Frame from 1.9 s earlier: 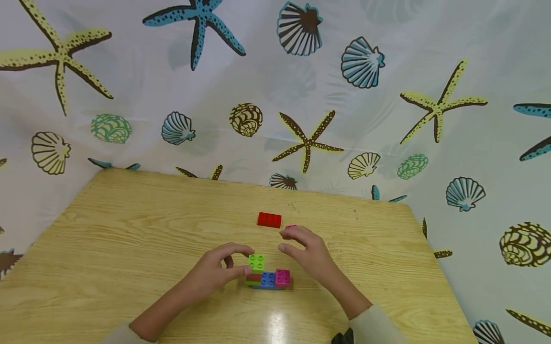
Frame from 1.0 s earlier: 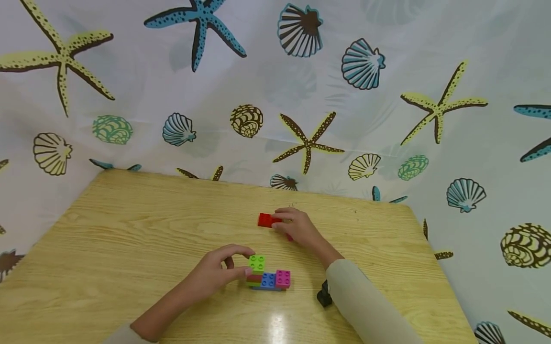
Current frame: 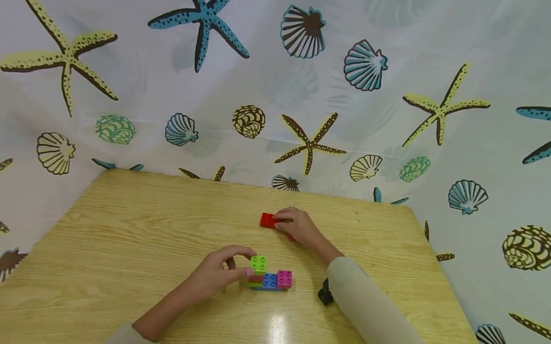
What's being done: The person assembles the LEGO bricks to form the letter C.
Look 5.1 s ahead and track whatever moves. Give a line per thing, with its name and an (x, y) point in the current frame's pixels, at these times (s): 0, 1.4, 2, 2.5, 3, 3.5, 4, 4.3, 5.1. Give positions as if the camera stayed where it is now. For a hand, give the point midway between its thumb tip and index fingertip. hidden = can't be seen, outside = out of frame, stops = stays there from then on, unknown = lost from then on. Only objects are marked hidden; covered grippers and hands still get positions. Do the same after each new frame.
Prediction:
long red LEGO brick: (271, 221) (277, 257) (274, 261) stops
right hand: (260, 216) (267, 250) (264, 257) (264, 258) (263, 258) (264, 258) (264, 255) (269, 250) (285, 227)

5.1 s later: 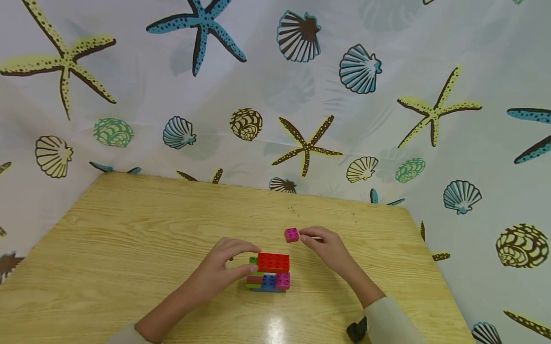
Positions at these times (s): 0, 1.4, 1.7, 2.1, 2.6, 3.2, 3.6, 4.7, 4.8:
small pink LEGO brick: (291, 235) (290, 233) (292, 233) (293, 239) (295, 261) (290, 270) stops
right hand: (283, 228) (274, 229) (274, 228) (275, 234) (276, 256) (274, 265) stops

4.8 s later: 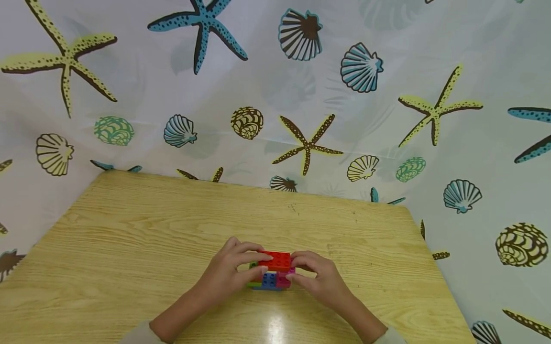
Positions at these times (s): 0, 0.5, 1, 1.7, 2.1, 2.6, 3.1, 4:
long red LEGO brick: (275, 261) (275, 261) (275, 261) (275, 261) (275, 261) (275, 261) (275, 245) (270, 243)
small pink LEGO brick: (291, 269) (291, 269) (292, 269) (292, 268) (293, 268) (292, 268) (288, 255) (282, 250)
left hand: (256, 255) (256, 254) (257, 255) (257, 255) (253, 252) (243, 260) (244, 244) (243, 238)
right hand: (272, 263) (274, 264) (275, 263) (275, 262) (275, 261) (277, 261) (275, 246) (268, 240)

